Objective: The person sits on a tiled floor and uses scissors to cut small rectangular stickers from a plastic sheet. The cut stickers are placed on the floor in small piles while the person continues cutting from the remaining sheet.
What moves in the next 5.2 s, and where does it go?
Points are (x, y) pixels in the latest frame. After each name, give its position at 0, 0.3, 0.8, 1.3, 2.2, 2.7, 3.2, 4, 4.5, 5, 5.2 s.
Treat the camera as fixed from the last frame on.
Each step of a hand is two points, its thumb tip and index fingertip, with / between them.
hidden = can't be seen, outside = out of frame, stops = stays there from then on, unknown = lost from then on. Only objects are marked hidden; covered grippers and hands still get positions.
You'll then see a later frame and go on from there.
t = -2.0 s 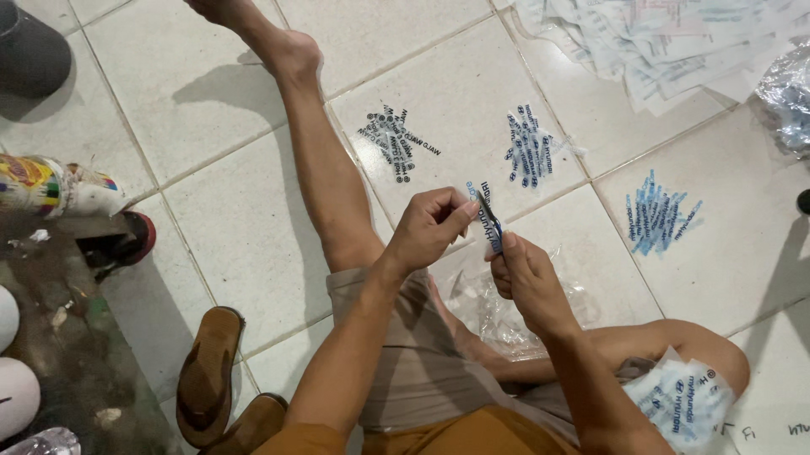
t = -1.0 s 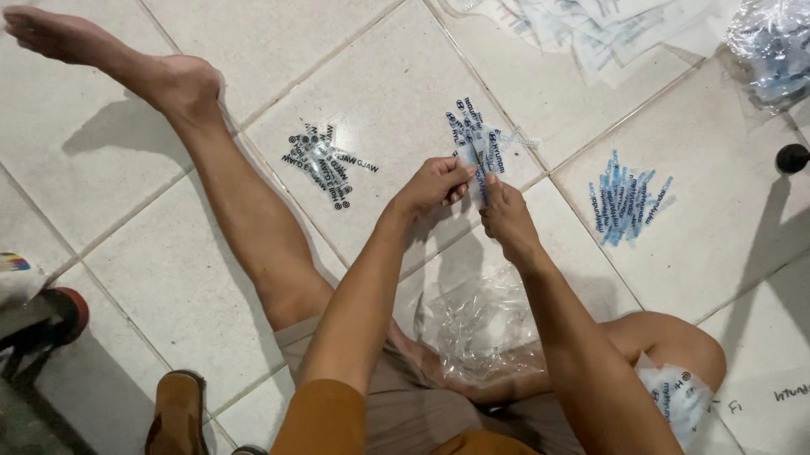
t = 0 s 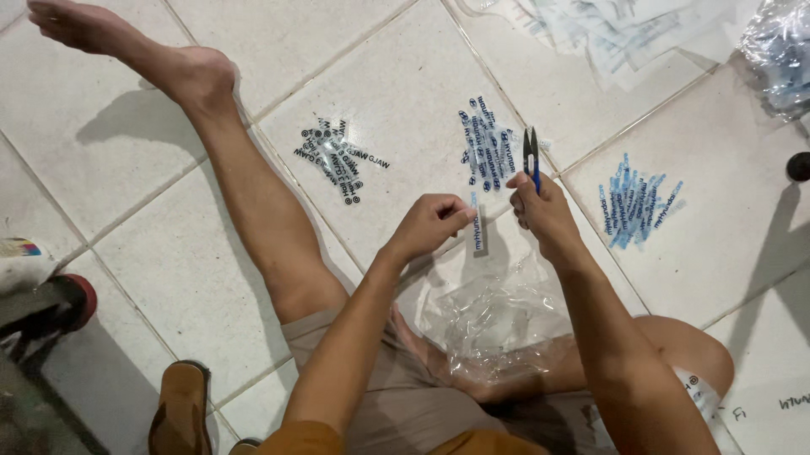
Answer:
blue-handled snip scissors: (533, 162) (502, 133) (490, 140) (511, 206) (548, 384) (551, 378) (532, 216) (508, 272) (530, 329) (527, 343) (533, 359)
clear myHyundai Care sticker strip: (477, 226) (440, 236) (422, 218) (463, 229) (503, 374) (480, 342) (460, 314) (476, 309) (509, 332) (511, 358) (518, 370)
Hyundai logo sticker strip: (489, 154) (489, 154) (474, 144) (479, 197) (535, 426) (513, 399) (501, 259) hidden hidden hidden hidden
left hand: (471, 214)/(469, 222) (430, 224)/(437, 227) (422, 206)/(423, 206) (477, 195)/(485, 203) (535, 391)/(523, 387) (510, 374)/(502, 374) (469, 332)/(480, 323) (489, 327)/(477, 283) (510, 340)/(506, 352) (512, 364)/(507, 379) (516, 379)/(514, 391)
right hand: (522, 175)/(508, 186) (490, 153)/(491, 149) (478, 155)/(487, 161) (486, 230)/(499, 232) (575, 382)/(559, 426) (574, 383)/(546, 409) (513, 240)/(518, 238) (488, 290)/(488, 291) (556, 334)/(524, 356) (555, 349)/(528, 378) (557, 363)/(536, 407)

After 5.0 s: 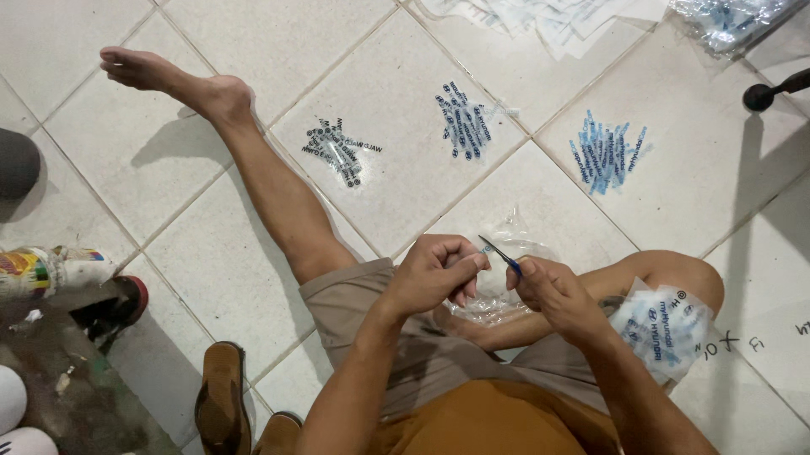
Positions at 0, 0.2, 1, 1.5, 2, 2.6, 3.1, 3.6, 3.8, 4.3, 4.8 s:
blue-handled snip scissors: (504, 258) (512, 273) (525, 300) (543, 293) (520, 318) (519, 318) (517, 319) (514, 320) (516, 320) (512, 311) (530, 300)
clear myHyundai Care sticker strip: (481, 254) (492, 269) (492, 313) (486, 292) (483, 290) (489, 296) (491, 300) (501, 312) (503, 315) (510, 325) (495, 296)
left hand: (483, 259)/(481, 272) (492, 277)/(491, 288) (505, 327)/(506, 326) (502, 304)/(501, 304) (490, 302)/(487, 306) (497, 310)/(495, 315) (499, 316)/(497, 319) (512, 333)/(508, 333) (512, 336)/(509, 334) (517, 341)/(514, 339) (506, 314)/(502, 315)
right hand: (527, 257)/(510, 289) (533, 271)/(521, 316) (509, 311)/(511, 309) (521, 299)/(524, 305) (543, 316)/(523, 344) (538, 314)/(522, 345) (536, 317)/(523, 351) (537, 320)/(520, 354) (532, 310)/(519, 350) (523, 299)/(508, 333) (521, 310)/(517, 310)

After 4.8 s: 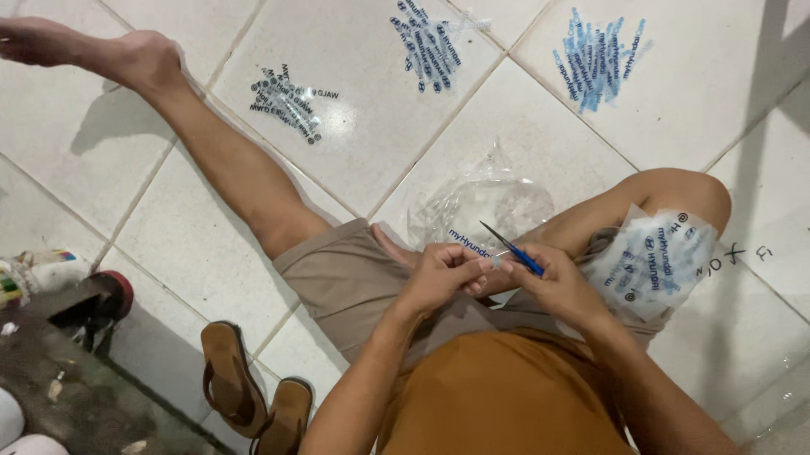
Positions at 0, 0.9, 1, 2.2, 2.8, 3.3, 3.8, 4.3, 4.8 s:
blue-handled snip scissors: (513, 249) (809, 151) (796, 209) (712, 293) (671, 181) (599, 221) (534, 255) stops
clear Hyundai sticker sheet: (658, 258) (658, 258) (658, 258) (656, 275) (574, 234) (518, 233) (486, 213) (488, 218) (491, 223)
left hand: (490, 265)/(487, 266) (500, 270)/(502, 259) (526, 272)/(529, 259) (605, 286)/(622, 240) (554, 250)/(560, 256) (535, 258)/(535, 268) (507, 221)/(515, 238) (515, 222)/(524, 233) (520, 229)/(528, 236)
right hand: (503, 261)/(499, 261) (774, 166)/(760, 174) (769, 211)/(752, 210) (679, 301)/(676, 293) (643, 191)/(665, 164) (578, 229)/(566, 209) (551, 258)/(517, 270) (543, 259)/(508, 273) (545, 261)/(509, 276)

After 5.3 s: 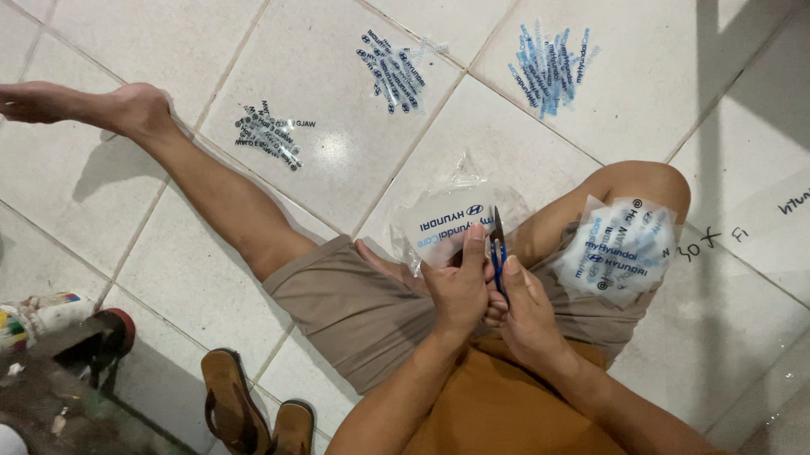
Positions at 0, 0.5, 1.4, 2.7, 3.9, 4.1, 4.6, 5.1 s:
blue-handled snip scissors: (499, 250) (498, 252) (487, 228) (476, 273) (480, 284) (482, 285) (479, 280) (473, 254)
clear Hyundai sticker sheet: (454, 224) (449, 232) (456, 265) (440, 282) (443, 298) (446, 298) (452, 295) (448, 278)
left hand: (477, 227)/(489, 235) (472, 235)/(476, 246) (469, 285)/(468, 293) (453, 274)/(452, 284) (478, 297)/(470, 304) (476, 305)/(469, 308) (477, 299)/(469, 304) (462, 277)/(456, 285)
right hand: (512, 257)/(482, 276) (512, 259)/(482, 280) (488, 235)/(483, 257) (495, 269)/(488, 302) (499, 280)/(492, 314) (500, 284)/(491, 315) (500, 287)/(485, 317) (488, 249)/(489, 285)

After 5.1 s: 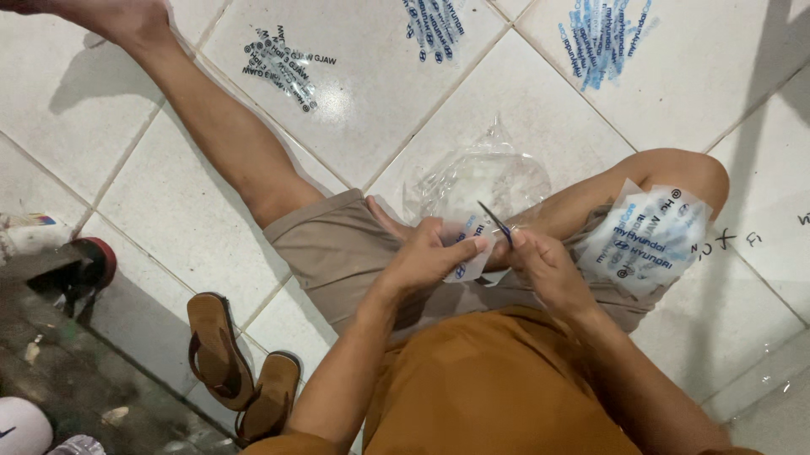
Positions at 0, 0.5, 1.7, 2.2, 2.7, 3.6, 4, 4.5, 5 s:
blue-handled snip scissors: (499, 224) (506, 206) (496, 241) (494, 230) (498, 221) (495, 253) stops
clear Hyundai sticker sheet: (467, 246) (472, 218) (467, 218) (473, 226) (478, 232) (464, 209) (462, 212) (473, 224) (478, 225)
left hand: (482, 247)/(474, 255) (478, 238)/(468, 265) (483, 232)/(480, 250) (488, 242)/(481, 260) (492, 248)/(486, 266) (473, 235)/(476, 244) (473, 238)/(476, 247) (488, 252)/(488, 263) (468, 224)/(470, 238)
right hand: (515, 221)/(511, 258) (507, 220)/(493, 233) (515, 245)/(492, 268) (509, 236)/(491, 269) (509, 219)/(493, 246) (515, 253)/(498, 282) (513, 251)/(503, 284) (512, 243)/(500, 279) (510, 242)/(495, 273)

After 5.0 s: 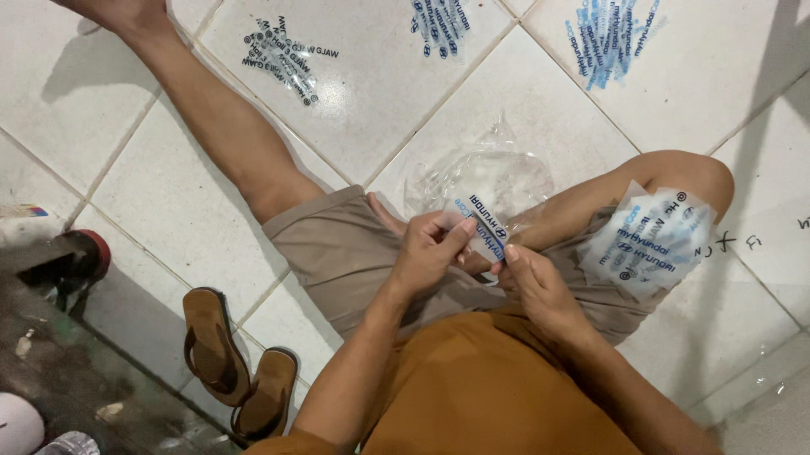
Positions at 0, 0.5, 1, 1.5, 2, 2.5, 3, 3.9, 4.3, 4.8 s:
blue-handled snip scissors: (496, 249) (483, 192) (457, 21) (443, 4) (504, 84) (503, 148) (504, 155) (511, 152) (516, 155) (569, 117)
clear Hyundai sticker sheet: (481, 225) (476, 196) (446, 30) (437, 35) (442, 48) (467, 93) (468, 99) (492, 122) (510, 132) (579, 105)
left hand: (471, 223)/(473, 238) (472, 192)/(471, 206) (448, 29)/(447, 41) (438, 34)/(438, 46) (440, 67)/(443, 80) (465, 112)/(464, 124) (469, 119)/(466, 131) (496, 141)/(489, 158) (514, 157)/(508, 171) (583, 132)/(577, 147)
right hand: (513, 243)/(496, 274) (502, 189)/(492, 231) (465, 9)/(454, 52) (445, 12)/(443, 47) (528, 82)/(495, 118) (532, 156)/(500, 191) (538, 158)/(510, 200) (539, 158)/(507, 196) (547, 157)/(516, 196) (586, 129)/(565, 166)

